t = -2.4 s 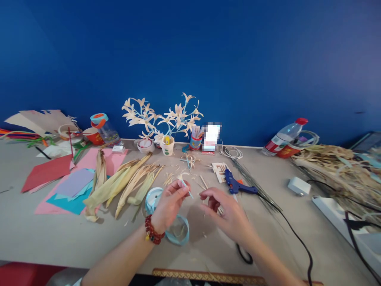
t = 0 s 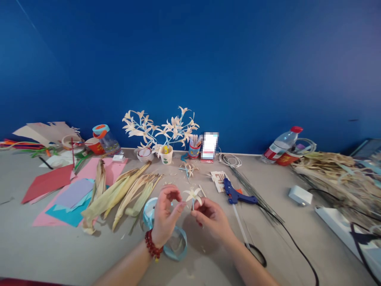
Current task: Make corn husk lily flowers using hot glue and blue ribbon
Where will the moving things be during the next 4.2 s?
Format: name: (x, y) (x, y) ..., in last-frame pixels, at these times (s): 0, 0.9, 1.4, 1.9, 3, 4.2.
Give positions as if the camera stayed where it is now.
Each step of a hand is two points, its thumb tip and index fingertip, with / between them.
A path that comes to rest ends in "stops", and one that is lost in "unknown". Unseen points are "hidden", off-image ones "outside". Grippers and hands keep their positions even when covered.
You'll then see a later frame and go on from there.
corn husk lily with blue stem: (193, 197) (193, 195) (197, 190) (211, 191) (209, 195) (207, 196)
left hand: (183, 202)/(178, 191) (187, 196)/(186, 189) (146, 184)/(148, 186) unknown
right hand: (192, 211)/(196, 211) (195, 216)/(197, 218) (201, 209)/(202, 212) (214, 209)/(210, 214) (210, 214)/(206, 221) (208, 217)/(205, 222)

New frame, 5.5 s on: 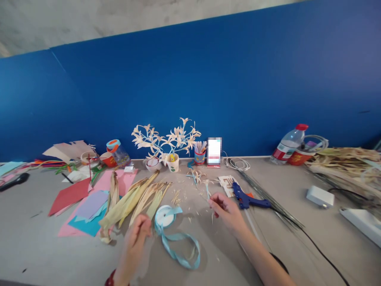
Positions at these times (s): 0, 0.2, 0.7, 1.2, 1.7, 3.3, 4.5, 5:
corn husk lily with blue stem: (207, 187) (208, 189) (192, 180) (184, 176) stops
left hand: (148, 220)/(148, 231) (168, 223)/(169, 227) (171, 234)/(173, 237) (171, 232)/(174, 235) (171, 232)/(173, 235) (181, 226)/(196, 227) (203, 240)/(213, 243) outside
right hand: (208, 200)/(211, 205) (214, 201)/(215, 206) (197, 187)/(197, 188) (189, 185)/(191, 181) (190, 186)/(192, 182) (228, 203)/(236, 221) (212, 241)/(204, 249) (224, 239)/(219, 246)

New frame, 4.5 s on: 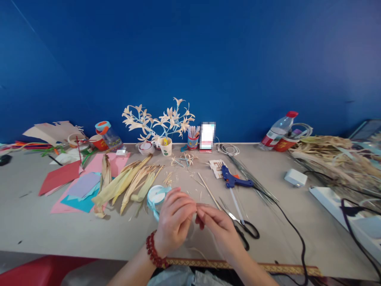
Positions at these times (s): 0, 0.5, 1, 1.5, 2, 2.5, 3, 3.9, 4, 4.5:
left hand: (190, 211)/(199, 212) (90, 259)/(91, 256) outside/(91, 269) (201, 246)/(213, 235) (169, 220)/(176, 217) (175, 223)/(182, 222) (195, 227)/(197, 221) (150, 174)/(151, 167) (148, 172)/(150, 169) (134, 201)/(139, 195)
right hand: (198, 211)/(191, 218) (209, 210)/(205, 216) (209, 206)/(206, 210) (188, 228)/(180, 210) (231, 232)/(234, 235) (226, 230)/(229, 232) (205, 221)/(208, 227) (189, 206)/(188, 214) (191, 205)/(190, 213) (191, 210)/(190, 217)

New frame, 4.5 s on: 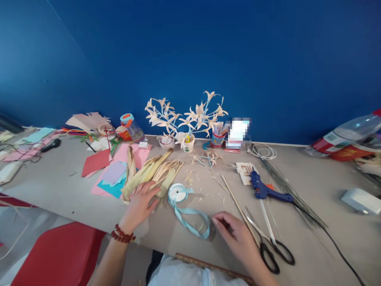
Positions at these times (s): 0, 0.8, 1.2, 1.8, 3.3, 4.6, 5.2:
short pale green corn husk: (166, 183) (159, 178) (156, 177) (152, 175) (205, 213) (208, 213) (154, 170)
left hand: (157, 198)/(161, 191) (156, 190)/(160, 187) (154, 190)/(156, 189) (148, 189)/(149, 191) (208, 211)/(203, 213) (213, 216)/(209, 216) (159, 178)/(155, 172)
right hand: (215, 220)/(213, 225) (217, 225)/(215, 230) (217, 222)/(214, 229) (217, 223)/(214, 229) (212, 216)/(214, 223) (214, 219)/(218, 223) (275, 216)/(282, 223)

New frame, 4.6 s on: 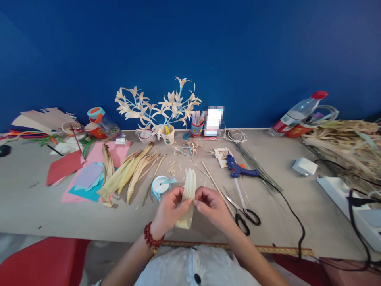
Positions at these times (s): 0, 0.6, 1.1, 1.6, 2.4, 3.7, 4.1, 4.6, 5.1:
short pale green corn husk: (188, 198) (134, 166) (144, 169) stops
thin corn husk strip: hidden (247, 188) (204, 221) (206, 218) (219, 208) (190, 201) stops
left hand: (192, 199)/(190, 200) (139, 173)/(135, 168) (194, 200)/(205, 202) (192, 203)/(198, 206) unknown
right hand: (194, 202)/(198, 204) (242, 188)/(248, 193) (201, 210)/(200, 207) (201, 205)/(202, 203) (219, 203)/(224, 201) (198, 199)/(198, 212) (197, 202)/(195, 208) (200, 205)/(194, 206) (201, 202)/(196, 203)

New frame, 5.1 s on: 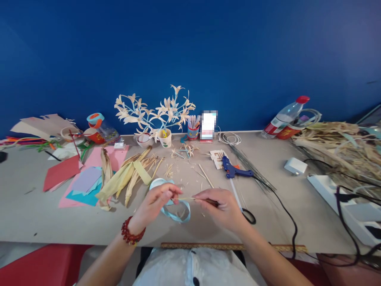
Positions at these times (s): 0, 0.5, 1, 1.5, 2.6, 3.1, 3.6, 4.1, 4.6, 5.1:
thin corn husk strip: (187, 199) (188, 196) (192, 195) (186, 200) (188, 194) (188, 197) (196, 196) (192, 195) stops
left hand: (173, 190)/(180, 192) (174, 195)/(179, 198) (143, 185)/(148, 188) (158, 203)/(164, 195) (186, 197)/(188, 198) (178, 195)/(184, 193) (182, 202)/(188, 207) (184, 196)/(190, 195) (187, 197)/(187, 198) (189, 193)/(188, 196)

